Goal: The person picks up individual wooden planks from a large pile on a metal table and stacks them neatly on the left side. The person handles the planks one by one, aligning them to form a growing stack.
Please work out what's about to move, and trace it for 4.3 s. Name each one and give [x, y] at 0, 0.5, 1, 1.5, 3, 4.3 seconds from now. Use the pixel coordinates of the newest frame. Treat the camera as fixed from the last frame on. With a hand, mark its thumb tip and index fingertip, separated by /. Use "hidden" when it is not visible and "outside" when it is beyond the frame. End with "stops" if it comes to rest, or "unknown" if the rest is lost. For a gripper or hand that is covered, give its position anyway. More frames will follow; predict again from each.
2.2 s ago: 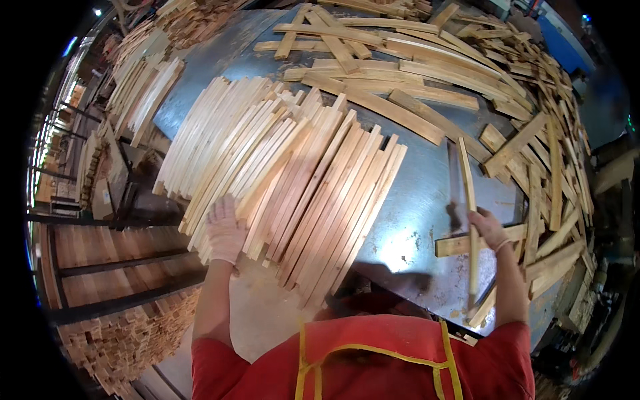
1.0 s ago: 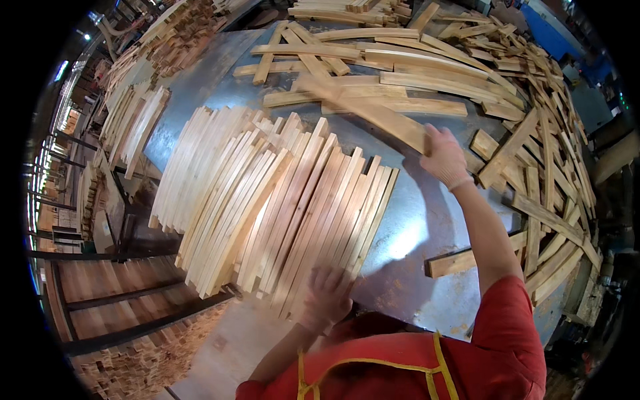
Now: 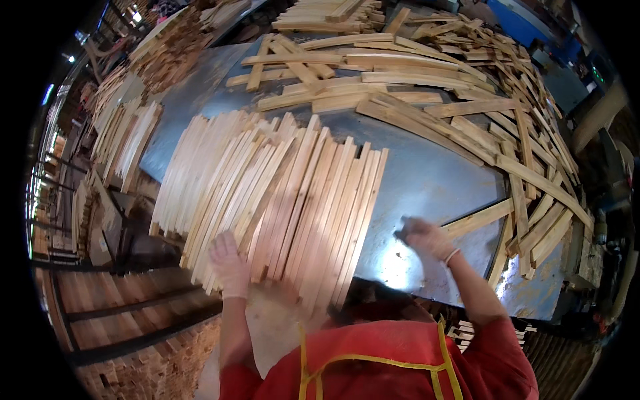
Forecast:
thick tan wooden plank: [485, 142] [480, 146] [412, 219] [379, 199] hidden hidden
bundle of pale planks: hidden hidden hidden [344, 210] [369, 226] [348, 237]
left hand: [243, 255]/[233, 231] [356, 270]/[355, 245] [364, 270]/[357, 243] [361, 272]/[364, 248] [333, 237]/[315, 230] [300, 250]/[304, 232]
right hand: [408, 236]/[407, 221] [487, 164]/[492, 145] [406, 222]/[412, 225] [431, 173]/[442, 158] [394, 200]/[401, 191] [392, 263]/[394, 241]

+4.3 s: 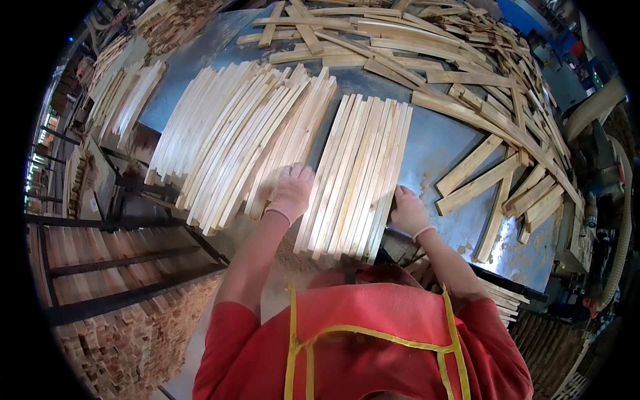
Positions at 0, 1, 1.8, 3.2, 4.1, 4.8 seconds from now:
bundle of pale planks: [355, 178] [341, 170] [332, 154] [225, 115] [225, 115] hidden
golden wooden plank: hidden hidden hidden [295, 94] [296, 82] [344, 135]
golden wooden plank: hidden hidden hidden [385, 110] [385, 110] [389, 151]
brown wooden plank: hidden hidden hidden [329, 69] [391, 101] [391, 101]
left hand: [306, 189]/[311, 173] [274, 233]/[291, 232] [262, 187]/[244, 159] [229, 148]/[227, 126] [237, 141]/[233, 129] [260, 146]/[260, 121]
right hand: [395, 210]/[397, 188] [366, 198]/[372, 177] [359, 176]/[365, 170] [334, 113]/[355, 89] [309, 110]/[319, 97] [380, 161]/[395, 165]

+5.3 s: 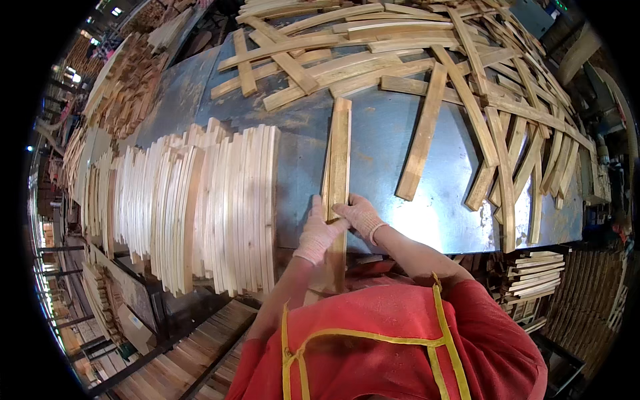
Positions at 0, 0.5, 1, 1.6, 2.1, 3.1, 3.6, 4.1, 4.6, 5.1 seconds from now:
golden wooden plank: [330, 195] [290, 189] [274, 201] hidden hidden hidden hidden hidden hidden hidden
golden wooden plank: [340, 185] [301, 188] [283, 200] hidden hidden hidden hidden hidden hidden hidden
brown wooden plank: [422, 130] [422, 130] [331, 128] [297, 185] [276, 193] hidden hidden hidden hidden hidden
curved tan wooden plank: [470, 102] [470, 102] [345, 101] [310, 181] [289, 187] hidden hidden hidden hidden hidden
knotty wooden plank: hidden [388, 115] [388, 115] [388, 115] [388, 115] [416, 126] [345, 183] [291, 191] hidden hidden
curved pale wooden plank: hidden [498, 175] [498, 175] [498, 175] [498, 175] [441, 171] [408, 186] [303, 193] hidden hidden
long tan wooden plank: hidden hidden hidden hidden hidden [389, 156] [389, 156] [389, 156] [392, 149] [358, 154]
long knotty wooden plank: hidden hidden hidden hidden hidden [424, 138] [424, 138] [424, 138] [387, 169] [342, 178]
left hand: [349, 224]/[317, 199] [292, 253]/[277, 234] [337, 208]/[315, 188] [319, 241]/[307, 233] [302, 242]/[283, 219] [385, 186]/[371, 173] [332, 245]/[337, 241] [313, 246]/[295, 221] [380, 228]/[364, 197] [357, 237]/[341, 215]
right hand: [336, 208]/[339, 205] [297, 226]/[302, 221] [357, 161]/[363, 139] [335, 265]/[338, 256] [309, 216]/[308, 206] [436, 158]/[444, 143] [403, 169]/[409, 154] [331, 183]/[330, 180] [414, 145]/[415, 142] [472, 167]/[489, 160]

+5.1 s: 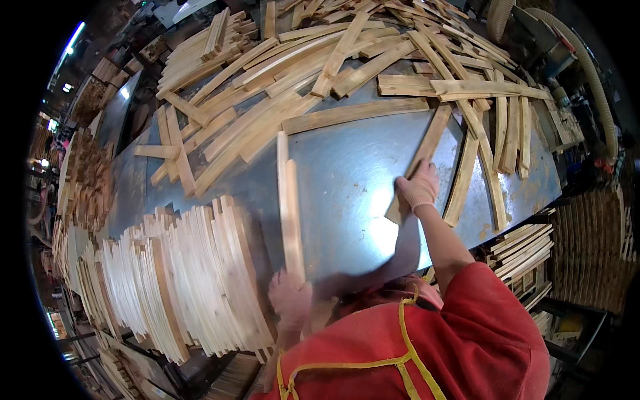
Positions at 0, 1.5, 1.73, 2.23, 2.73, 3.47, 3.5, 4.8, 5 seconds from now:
long tan wooden plank: [285, 205] [231, 264] hidden hidden hidden hidden hidden hidden hidden
long knotty wooden plank: [293, 220] [240, 263] hidden hidden hidden hidden hidden hidden hidden
brownish wooden plank: [421, 162] [251, 257] hidden hidden hidden hidden hidden hidden hidden
bowed tan wooden plank: [355, 112] [355, 112] [311, 156] [207, 264] [170, 299] [168, 295] [168, 295] hidden hidden
bowed wooden plank: hidden [335, 118] [335, 118] [335, 118] [335, 118] [344, 140] [341, 147] [287, 125] [287, 125]
light wooden plank: hidden hidden hidden hidden hidden [341, 128] [339, 140] [265, 246] [265, 246]
yellowish wooden plank: [480, 88] [480, 88] [480, 88] [480, 88] [376, 176] [337, 204] [324, 207] [256, 252] hidden
thick pale wooden plank: hidden hidden hidden hidden [453, 85] [453, 85] [453, 85] [438, 88] [418, 91]
left hand: [304, 285]/[284, 269] [306, 277]/[283, 263] [313, 275]/[288, 264] [246, 265]/[238, 257] [180, 318]/[163, 310] [324, 277]/[308, 259] [324, 281]/[309, 265] [286, 298]/[267, 280] [284, 300]/[267, 283]
right hand: [405, 177]/[422, 162] [356, 113]/[355, 84] [372, 178]/[368, 160] [310, 269]/[295, 237] [367, 203]/[345, 182] [380, 137]/[372, 104] [380, 148]/[370, 115] [433, 101]/[426, 80] [425, 106]/[421, 90]

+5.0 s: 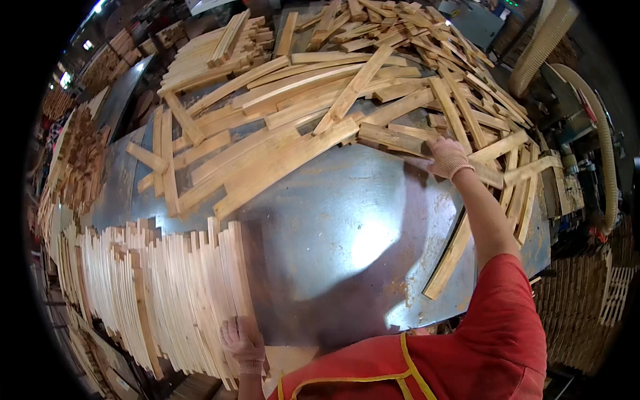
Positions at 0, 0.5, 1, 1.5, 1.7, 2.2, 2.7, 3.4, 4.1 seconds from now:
thick pale wooden plank: [430, 153] [342, 237] [148, 319] [150, 324] [150, 324] [150, 324] [150, 324] hidden hidden
long golden wooden plank: [450, 252] [452, 250] [454, 248] [457, 246] [432, 254] [381, 244] [296, 263] [151, 343] [148, 314]
slim tan wooden plank: hidden hidden hidden hidden [455, 134] [430, 144] [301, 260] [156, 336] [156, 314]
left hand: [254, 336]/[240, 319] [271, 330]/[252, 312] [179, 335]/[174, 329] [186, 321]/[168, 309] [278, 315]/[260, 291] [351, 319]/[343, 290] [326, 297]/[312, 284] [174, 341]/[169, 332] [177, 316]/[156, 302]
right hand: [433, 167]/[432, 147] [378, 249]/[374, 238] [296, 295]/[298, 263] [437, 261]/[458, 256] [401, 278]/[424, 266] [412, 177]/[442, 160] [324, 336]/[328, 302] [330, 325]/[326, 298] [393, 258]/[375, 239]

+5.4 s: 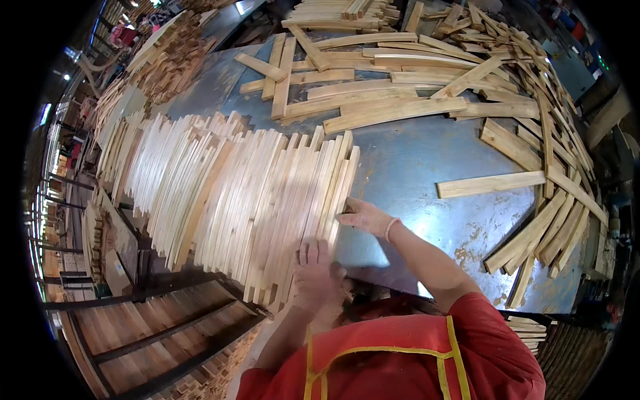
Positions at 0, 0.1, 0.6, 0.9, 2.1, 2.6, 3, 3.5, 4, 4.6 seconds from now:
flat pale wooden plank: [491, 184] [491, 184] [473, 214] [457, 224] [340, 229] [331, 214] [254, 194] [240, 224] hidden hidden
curved golden wooden plank: [528, 233] [528, 233] [528, 233] [523, 253] [356, 219] [351, 213] [342, 213] [344, 199] [262, 184] [213, 204]
left hand: [337, 272]/[323, 247] [343, 265]/[327, 236] [354, 262]/[349, 236] [403, 267]/[403, 237] [308, 292]/[317, 293] [317, 241]/[317, 229] [253, 251]/[233, 223] [337, 240]/[319, 223] [266, 209]/[249, 196] [214, 228]/[202, 206]
right hand: [346, 214]/[349, 206] [347, 216]/[347, 204] [440, 221]/[440, 208] [531, 225]/[546, 214] [366, 231]/[360, 200] [359, 235]/[360, 200] [350, 237]/[340, 214] [338, 141]/[344, 122] [331, 239]/[342, 207] [417, 199]/[422, 181]

